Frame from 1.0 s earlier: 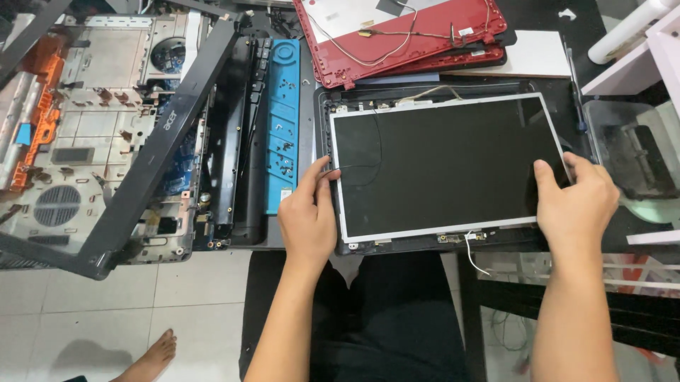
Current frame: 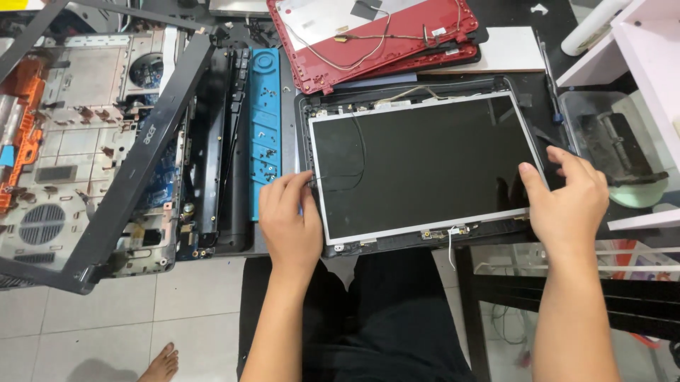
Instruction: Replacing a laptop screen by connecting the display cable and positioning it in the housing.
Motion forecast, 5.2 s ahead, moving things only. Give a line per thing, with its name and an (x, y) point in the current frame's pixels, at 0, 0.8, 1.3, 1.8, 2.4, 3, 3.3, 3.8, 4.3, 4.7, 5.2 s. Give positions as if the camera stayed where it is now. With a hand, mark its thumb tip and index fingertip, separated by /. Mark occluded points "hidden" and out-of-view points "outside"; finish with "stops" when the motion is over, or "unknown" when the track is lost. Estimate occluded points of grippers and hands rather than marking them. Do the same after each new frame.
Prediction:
laptop LCD screen panel: (425, 167) (428, 170) (431, 166) (426, 167) (430, 161) (436, 162) (428, 163) (438, 161) (440, 159) (440, 160) (436, 164)
thin white cable: (450, 253) (456, 249) (452, 241) (474, 234) (518, 223) (597, 211) (593, 184) (589, 96) (575, 79) (568, 148) (581, 167)
left hand: (305, 188)/(308, 173) (435, 233)/(442, 201) (438, 227)/(441, 205) (449, 224)/(453, 205) (454, 210)/(451, 217) (482, 220)/(485, 208) (495, 201)/(499, 172) (498, 205)/(502, 179) (506, 203)/(506, 179) (502, 205)/(505, 182) (502, 207)/(504, 184)
right hand: (525, 173)/(549, 155) (483, 251)/(480, 240) (450, 252)/(463, 240) (485, 240)/(475, 242) (532, 230)/(523, 229) (637, 231)/(627, 223) (639, 172)/(632, 169) (667, 20)/(650, 28) (621, 14)/(624, 15) (547, 124)/(543, 119) (547, 175)/(549, 159)

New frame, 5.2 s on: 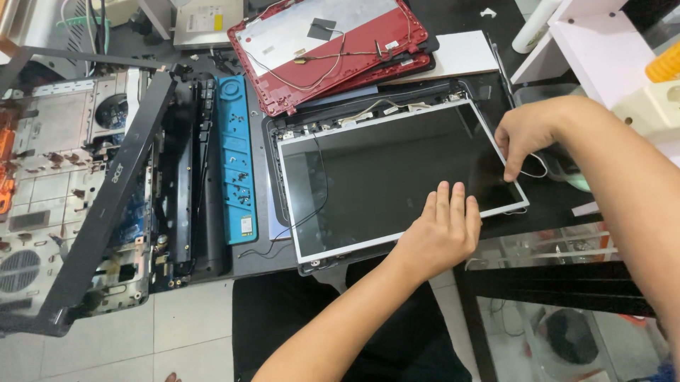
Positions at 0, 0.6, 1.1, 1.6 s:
thin white cable: (543, 167) (513, 164) (513, 71) (503, 53)
right hand: (511, 178)/(512, 161) (543, 179)/(542, 174) (574, 49)/(574, 39) (561, 51)/(557, 45)

